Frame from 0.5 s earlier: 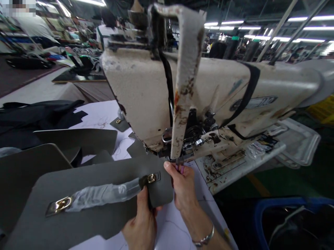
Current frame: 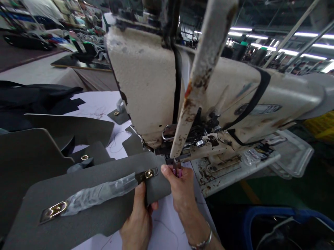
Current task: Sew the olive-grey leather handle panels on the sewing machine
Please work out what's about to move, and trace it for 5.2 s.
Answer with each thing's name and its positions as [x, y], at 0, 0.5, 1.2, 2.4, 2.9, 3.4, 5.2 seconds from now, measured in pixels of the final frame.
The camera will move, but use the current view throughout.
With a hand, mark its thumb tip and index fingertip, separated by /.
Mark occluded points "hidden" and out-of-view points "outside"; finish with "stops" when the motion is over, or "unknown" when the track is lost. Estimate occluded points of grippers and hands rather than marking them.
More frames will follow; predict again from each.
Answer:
olive-grey leather panel with wrapped handle: [94, 199] [137, 181] [118, 188] [132, 182] [134, 187] stops
olive-grey leather panel with wrapped handle: [134, 144] [134, 144] [109, 130] [127, 102] [127, 102] [127, 102] hidden
pink thread snips: [178, 171] [180, 167] [135, 172] [180, 172] [180, 171] [184, 169] [185, 177]
right hand: [163, 166]/[163, 176] [166, 163]/[168, 172] [143, 157]/[124, 161] [168, 170]/[169, 172] [168, 165]/[174, 181] [168, 168]/[166, 174] [172, 177]/[170, 189]

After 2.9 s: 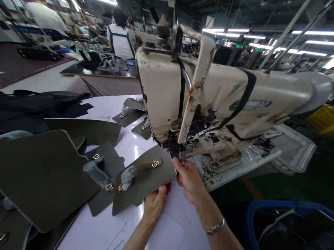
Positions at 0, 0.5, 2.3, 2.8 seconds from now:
pink thread snips: [184, 164] [188, 162] [189, 169] [185, 175]
left hand: [164, 182]/[166, 193] [167, 176]/[167, 193] [164, 175]/[166, 185] [164, 175]/[167, 186]
right hand: [173, 159]/[179, 173] [173, 162]/[172, 168] [177, 170]/[175, 181] [171, 174]/[171, 185]

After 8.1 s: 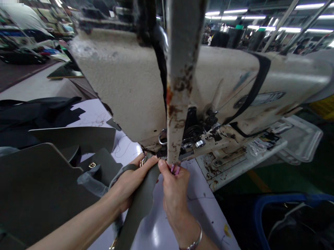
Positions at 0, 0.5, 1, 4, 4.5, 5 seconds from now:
olive-grey leather panel with wrapped handle: [138, 199] [173, 200] [174, 196] [168, 186] [166, 182] [160, 177]
pink thread snips: [175, 169] [185, 162] [184, 160] [188, 162] [188, 161] [185, 162]
left hand: [159, 159]/[156, 160] [162, 161]/[159, 156] [160, 156]/[156, 151] [163, 161]/[162, 157] [166, 163]/[164, 156] [165, 158]/[163, 153]
right hand: [161, 160]/[158, 169] [166, 165]/[167, 171] [165, 164]/[171, 168] [170, 162]/[173, 169] [170, 158]/[172, 163] [170, 158]/[174, 170]

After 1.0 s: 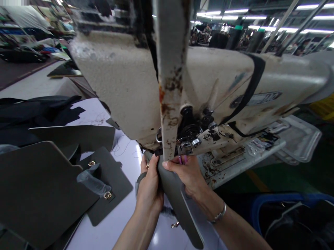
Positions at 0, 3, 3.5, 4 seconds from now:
olive-grey leather panel with wrapped handle: [172, 194] [166, 184] [164, 180] [159, 176]
left hand: [158, 155]/[155, 150] [162, 160]/[161, 156] [164, 161]/[163, 155] [163, 157]/[162, 152]
right hand: [163, 163]/[169, 167] [168, 161]/[172, 168] [169, 157]/[170, 162] [168, 157]/[172, 168]

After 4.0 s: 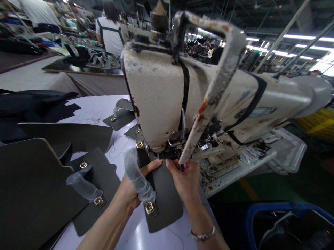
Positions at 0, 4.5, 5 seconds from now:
olive-grey leather panel with wrapped handle: [158, 181] [152, 174] [152, 173]
right hand: [168, 161]/[172, 173] [162, 164]/[167, 173] [163, 164]/[165, 174]

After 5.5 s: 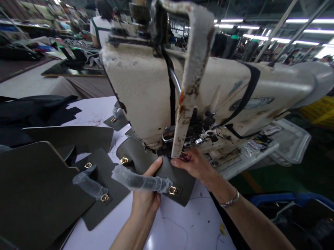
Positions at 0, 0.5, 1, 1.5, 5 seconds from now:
olive-grey leather panel with wrapped handle: [156, 170] [156, 171] [154, 168] [153, 165] [140, 148]
pink thread snips: [185, 158] [188, 152] [188, 154] [188, 156] [178, 172]
right hand: [171, 163]/[177, 169] [172, 162]/[178, 163] [172, 160]/[176, 163] [172, 159]/[174, 164] [162, 165]/[164, 179]

